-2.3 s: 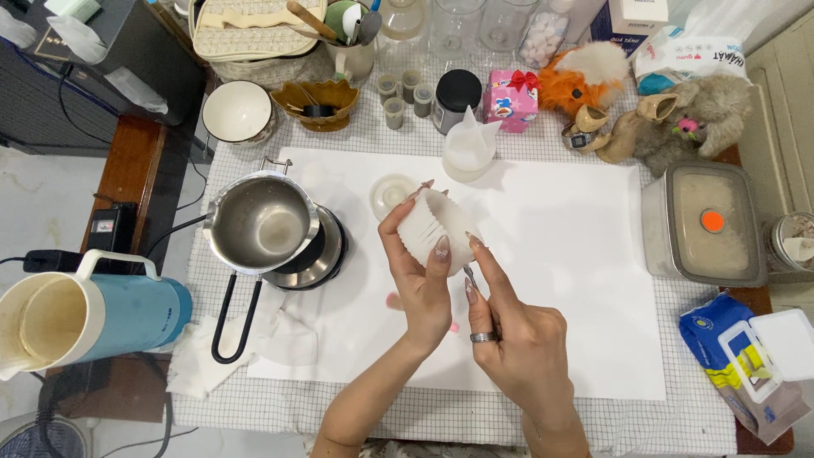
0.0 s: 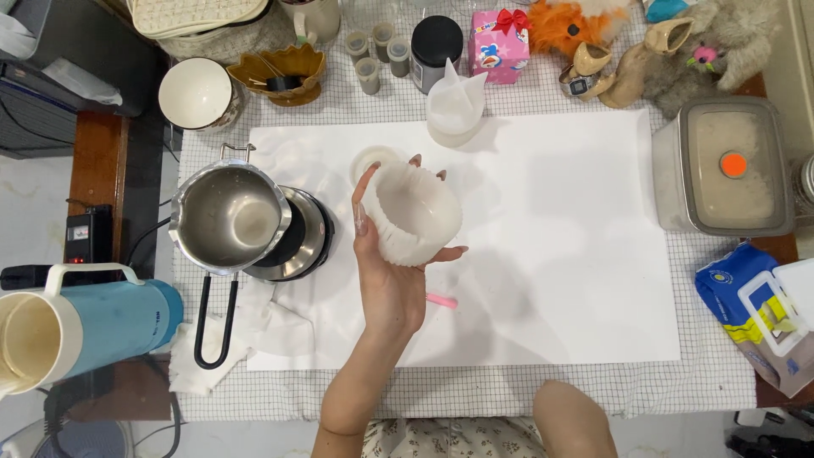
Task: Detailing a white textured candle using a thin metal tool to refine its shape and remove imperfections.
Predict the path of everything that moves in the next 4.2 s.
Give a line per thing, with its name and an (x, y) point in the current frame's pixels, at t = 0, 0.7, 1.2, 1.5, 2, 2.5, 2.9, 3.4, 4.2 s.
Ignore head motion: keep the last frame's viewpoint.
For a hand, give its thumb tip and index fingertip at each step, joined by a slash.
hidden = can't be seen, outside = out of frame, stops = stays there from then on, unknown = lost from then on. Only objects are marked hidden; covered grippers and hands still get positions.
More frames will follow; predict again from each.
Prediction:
white ribbed candle: (411, 214) (343, 225) (351, 233) (335, 244) (312, 297) (314, 322) (325, 331) (332, 336) (338, 325)
thin metal sculpting tool: hidden (471, 333) (456, 330) (451, 332) (460, 359) (460, 363) (457, 366) (459, 366) (460, 360)
left hand: (357, 215)/(376, 163) (275, 238)/(302, 179) (267, 241)/(291, 179) (263, 257)/(277, 181) (233, 339)/(228, 259) (240, 363)/(244, 297) (261, 377)/(268, 309) (273, 388)/(280, 318) (283, 369)/(299, 300)
right hand: (573, 443)/outside (478, 337)/(414, 289) (470, 318)/(417, 291) (458, 313)/(411, 295) (441, 327)/(407, 324) (479, 361)/(406, 328) (481, 356)/(408, 326) (474, 348)/(419, 327) (486, 360)/(419, 315)

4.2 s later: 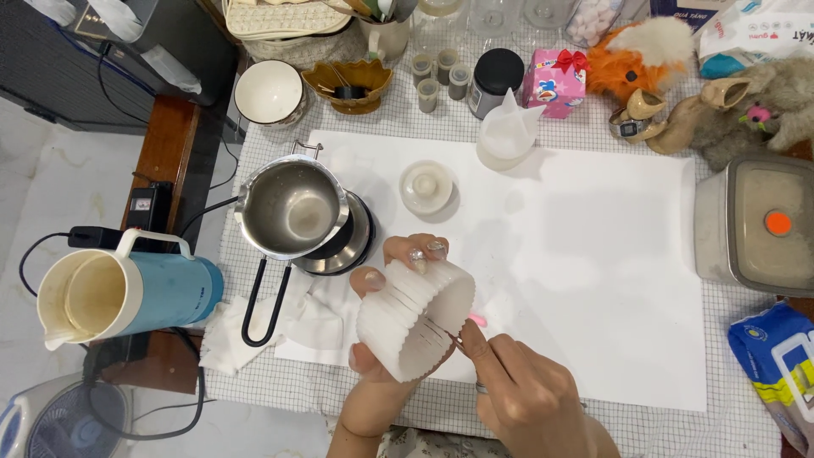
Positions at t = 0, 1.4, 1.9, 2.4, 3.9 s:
white ribbed candle: (415, 318) (440, 242) (414, 241) (418, 235) (471, 242)
thin metal sculpting tool: (504, 374) (552, 326) (583, 328) (593, 306) (576, 347)
left hand: (359, 351)/(383, 290) (390, 229)/(436, 198) (377, 234)/(447, 195) (385, 226)/(451, 180) (399, 211)/(441, 175)
right hand: (528, 379)/(469, 325) (513, 295)/(489, 285) (523, 306)/(523, 294) (538, 289)/(535, 284) (523, 328)/(521, 306)

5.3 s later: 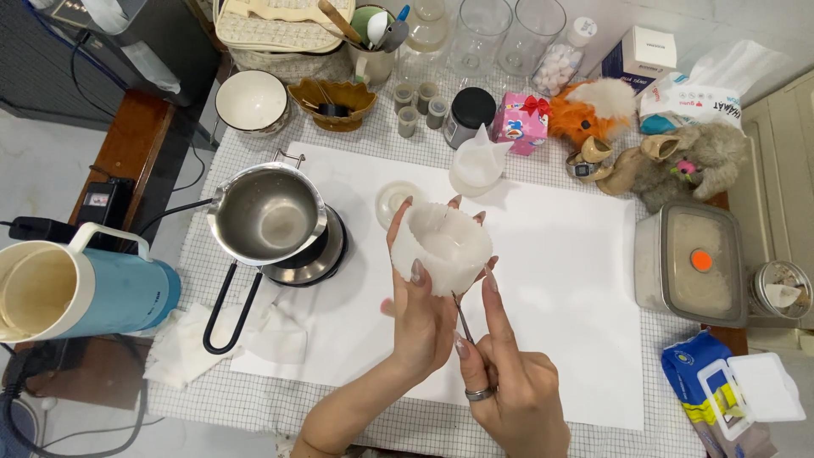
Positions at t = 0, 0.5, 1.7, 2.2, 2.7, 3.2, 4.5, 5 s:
white ribbed candle: (441, 248) (446, 252) (483, 254) (464, 262) (457, 253) (486, 262) (526, 286) (513, 301)
thin metal sculpting tool: (486, 371) (489, 373) (558, 389) (641, 302) (626, 357) (615, 363) (626, 335) (608, 367)
left hand: (415, 271)/(408, 204) (445, 280)/(413, 211) (487, 290)/(472, 204) (449, 284)/(479, 205) (421, 245)/(455, 179) (465, 257)/(477, 186) (532, 323)/(491, 211) (499, 310)/(509, 332)
right hand: (469, 341)/(492, 294) (472, 345)/(497, 289) (568, 329)/(574, 294) (644, 315)/(591, 267) (577, 312)/(564, 291) (545, 321)/(537, 297) (624, 313)/(539, 277) (585, 358)/(547, 299)

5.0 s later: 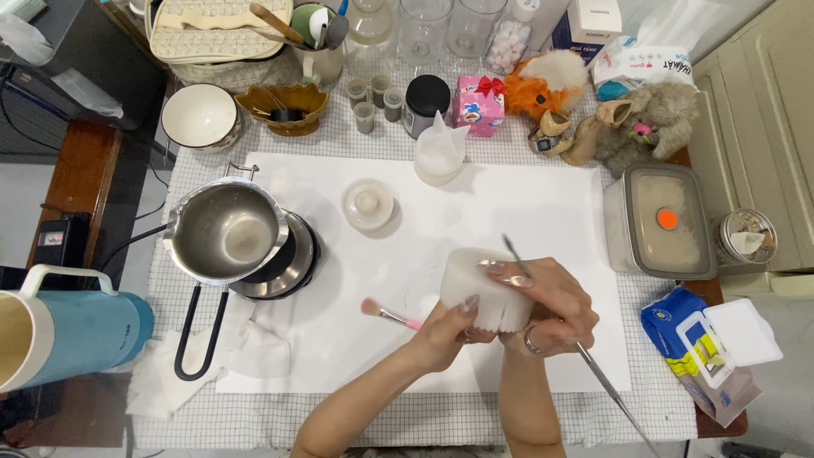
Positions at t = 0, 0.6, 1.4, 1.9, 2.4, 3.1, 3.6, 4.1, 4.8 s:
white ribbed candle: (486, 290) (425, 279) (440, 298) (424, 293) (436, 297) (425, 290) (430, 297) (428, 296) (436, 297)
thin metal sculpting tool: (579, 346) (573, 366) (562, 399) (554, 413) (574, 399) (579, 415) (575, 406) (563, 414) (581, 398)
left hand: (476, 299)/(489, 320) (427, 296)/(438, 322) (461, 345)/(461, 334) (437, 325)/(447, 295) (459, 337)/(462, 338) (444, 320)/(450, 305) (441, 324)/(462, 309) (431, 309)/(442, 305) (438, 304)/(464, 300)
right hand: (555, 341)/(516, 285) (543, 357)/(506, 339) (558, 421)/(516, 367) (542, 420)/(492, 377) (556, 406)/(512, 359) (568, 421)/(513, 378) (561, 413)/(512, 365) (553, 408)/(496, 378) (562, 385)/(510, 361)

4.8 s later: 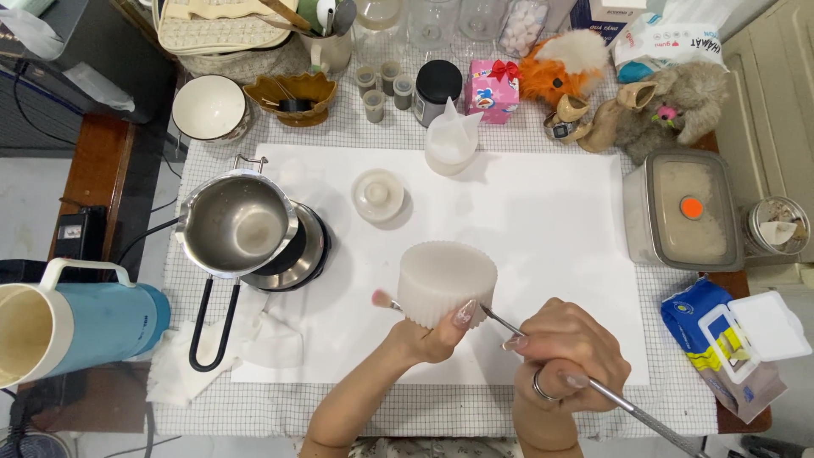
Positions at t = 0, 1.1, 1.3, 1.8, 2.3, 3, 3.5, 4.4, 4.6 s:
white ribbed candle: (448, 284) (447, 282) (443, 280) (437, 279) (440, 274) (448, 279) (420, 265) (428, 269) (420, 267)
thin metal sculpting tool: (595, 384) (606, 372) (603, 372) (600, 371) (596, 376) (583, 382) (590, 399) (546, 384) (542, 387)
left hand: (450, 290)/(476, 286) (442, 279)/(468, 276) (450, 289)/(464, 282) (448, 284)/(458, 290) (462, 299)/(461, 302) (456, 291)/(478, 279) (437, 286)/(425, 309) (448, 296)/(444, 308) (435, 293)/(430, 305)
right hand: (574, 371)/(521, 346) (579, 343)/(523, 336) (573, 343)/(521, 335) (569, 338)/(516, 335) (569, 355)/(512, 343) (569, 362)/(514, 338) (573, 395)/(518, 367) (526, 360)/(492, 339) (520, 364)/(486, 342)

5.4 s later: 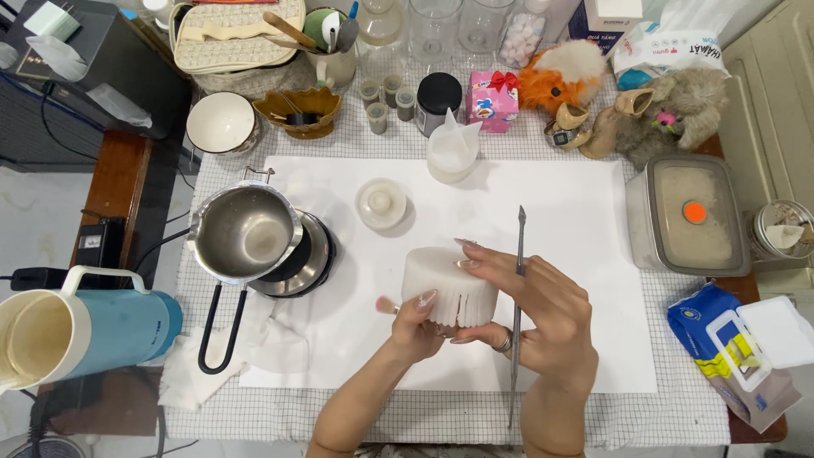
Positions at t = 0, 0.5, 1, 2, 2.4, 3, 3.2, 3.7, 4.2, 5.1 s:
white ribbed candle: (449, 288) (432, 273) (418, 276) (453, 304) (448, 307) (435, 305) (432, 303) (430, 302) stops
thin metal sculpting tool: (516, 316) (581, 325) (577, 348) (569, 371) (555, 385) (549, 386) (546, 386) (541, 388) (540, 388) (541, 397)
left hand: (433, 300)/(460, 295) (397, 290)/(458, 288) (394, 300)/(429, 273) (439, 325)/(452, 342) (443, 320)/(464, 315) (435, 338)/(470, 299) (445, 341)/(469, 298) (450, 330)/(458, 285) (453, 322)/(447, 279) (442, 330)/(438, 327)
right hand: (451, 332)/(471, 265) (531, 309)/(550, 269) (602, 415)/(570, 332) (532, 371)/(528, 337) (517, 384)/(516, 347) (522, 359)/(506, 345) (517, 360)/(506, 344) (514, 355)/(497, 342) stops

